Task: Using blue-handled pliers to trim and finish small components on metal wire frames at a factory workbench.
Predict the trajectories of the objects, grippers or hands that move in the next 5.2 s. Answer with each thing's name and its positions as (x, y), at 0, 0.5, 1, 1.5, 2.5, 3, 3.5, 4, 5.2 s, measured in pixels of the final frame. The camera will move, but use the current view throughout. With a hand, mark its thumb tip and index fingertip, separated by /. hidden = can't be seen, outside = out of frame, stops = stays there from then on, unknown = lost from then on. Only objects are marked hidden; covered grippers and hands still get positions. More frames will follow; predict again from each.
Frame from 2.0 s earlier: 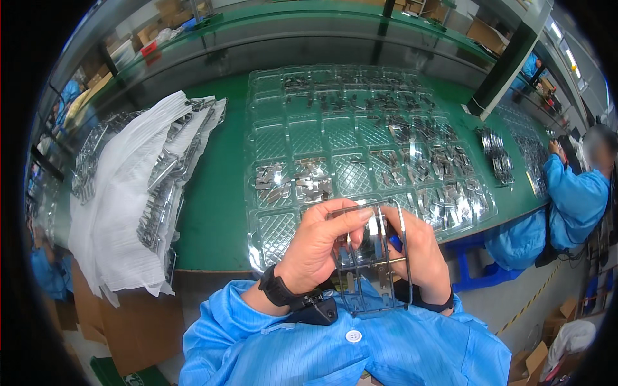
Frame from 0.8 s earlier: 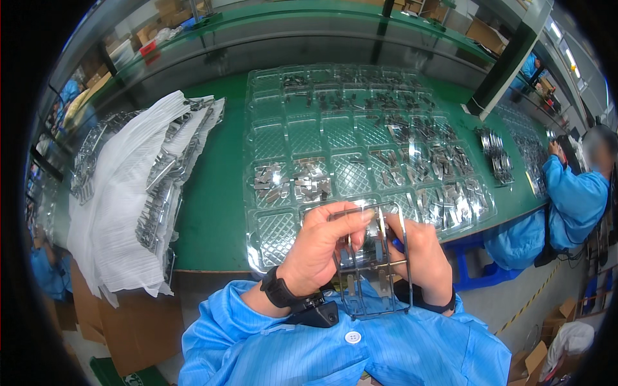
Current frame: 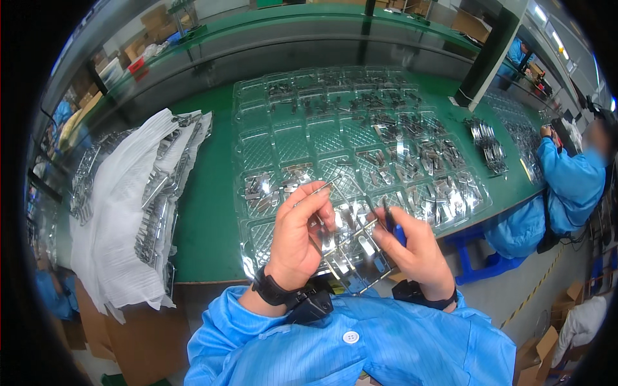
chrome wire frame: (353, 239) (356, 224) (352, 232) (352, 232) (353, 229) (353, 236) (337, 221) (336, 206) (350, 203)
blue-handled pliers: (395, 228) (422, 210) (383, 240) (383, 239) (384, 234) (391, 231) (399, 281) (426, 249) (387, 236)
left hand: (324, 192)/(327, 185) (343, 209)/(345, 205) (348, 213)/(349, 214) (346, 212)/(348, 213) (349, 212)/(350, 212) (353, 216)/(346, 210) (337, 213)/(338, 196) (320, 202)/(324, 194) (352, 217)/(354, 216)
right hand: (380, 230)/(381, 214) (395, 214)/(397, 199) (371, 240)/(369, 211) (371, 239)/(368, 210) (377, 236)/(376, 217) (389, 236)/(400, 227) (410, 286)/(376, 279) (414, 264)/(404, 249) (375, 244)/(382, 213)

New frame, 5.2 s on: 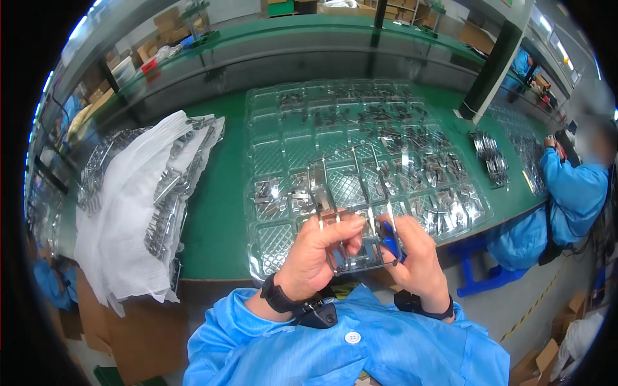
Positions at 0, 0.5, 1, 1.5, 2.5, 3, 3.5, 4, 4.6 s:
chrome wire frame: (355, 207) (353, 208) (353, 209) (350, 221) (340, 196) (348, 202) (361, 204) (381, 221) (359, 257)
blue-handled pliers: (389, 241) (390, 244) (392, 245) (429, 230) (386, 246) (384, 251) (433, 232) (427, 201) (440, 242)
left hand: (357, 221)/(359, 221) (357, 222)/(357, 225) (358, 222)/(357, 224) (352, 220)/(349, 217) (342, 214)/(343, 218) (349, 221)/(351, 222) (357, 226)/(347, 216) (356, 253)/(356, 241) (333, 201)/(348, 205)
right hand: (378, 248)/(385, 219) (380, 253)/(382, 216) (380, 252)/(383, 221) (415, 238)/(421, 219) (384, 249)/(387, 223) (378, 253)/(377, 227) (426, 239)/(432, 221) (418, 212)/(424, 188) (423, 247)/(423, 229)

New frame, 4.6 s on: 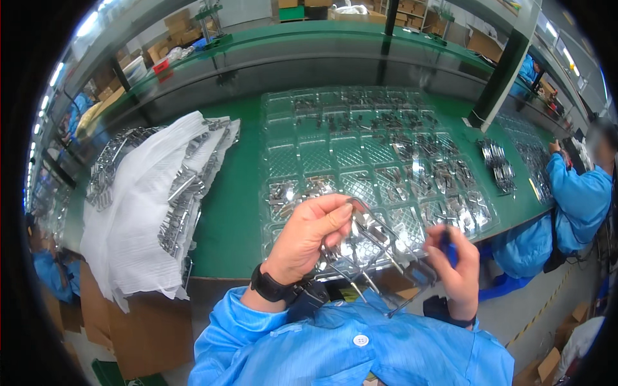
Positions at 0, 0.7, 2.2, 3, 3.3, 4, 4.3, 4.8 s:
chrome wire frame: (372, 259) (406, 217) (410, 260) (411, 264) (411, 265) (397, 256) (398, 251) (398, 241)
blue-handled pliers: (448, 246) (460, 214) (400, 253) (402, 253) (404, 254) (439, 247) (438, 233) (407, 256)
left hand: (348, 205)/(362, 208) (360, 232)/(363, 211) (369, 227)/(374, 219) unknown
right hand: (432, 250)/(432, 233) (443, 227)/(442, 210) (390, 261)/(390, 228) (395, 260)/(393, 228) (394, 259)/(393, 228) (434, 249)/(439, 231) (420, 241)/(418, 231) (401, 259)/(407, 236)

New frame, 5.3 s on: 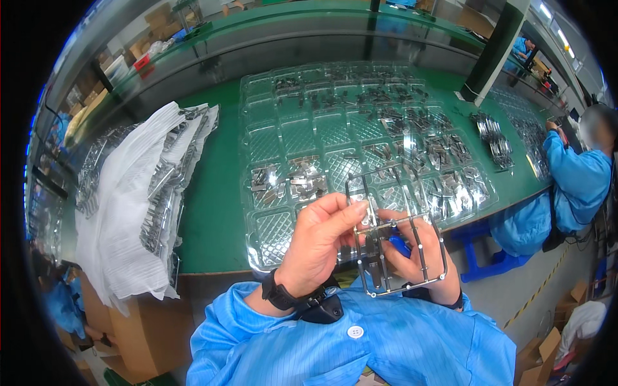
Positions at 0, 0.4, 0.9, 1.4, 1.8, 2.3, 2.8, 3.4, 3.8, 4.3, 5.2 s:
chrome wire frame: (394, 230) (396, 232) (398, 233) (381, 214) (374, 184) (382, 192) (373, 199) (370, 180) (376, 177) (384, 179) (372, 183)
blue-handled pliers: (398, 242) (398, 242) (401, 241) (440, 207) (447, 195) (394, 237) (403, 232) (426, 194) (391, 240) (390, 240) (404, 235)
left hand: (361, 206)/(362, 211) (363, 208)/(363, 215) (364, 206)/(367, 218) (355, 195)/(361, 194) (355, 206)/(359, 214) (359, 210)/(364, 212) (355, 207)/(359, 205) (363, 212)/(365, 215) (349, 201)/(361, 198) (353, 210)/(364, 210) (351, 203)/(360, 207)
right hand: (385, 243)/(388, 212) (389, 248)/(388, 209) (394, 246)/(393, 216) (424, 216)/(426, 198) (424, 198)/(425, 177) (381, 243)/(381, 206) (403, 237)/(406, 216) (407, 200)/(405, 191) (383, 241)/(385, 212) (376, 244)/(377, 207) (403, 240)/(404, 218)

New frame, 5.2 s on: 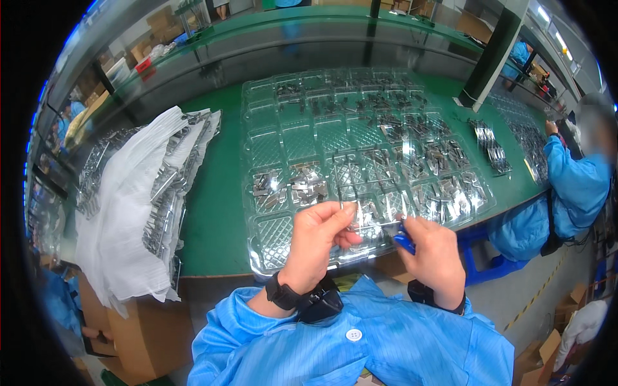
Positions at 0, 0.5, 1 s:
chrome wire frame: (372, 188) (383, 191) (419, 288)
blue-handled pliers: (403, 239) (427, 206) (448, 280)
left hand: (351, 208)/(360, 212) (362, 213)/(365, 203) (300, 210)/(313, 204)
right hand: (402, 244)/(403, 223) (410, 208)/(410, 191) (442, 290)/(439, 285)

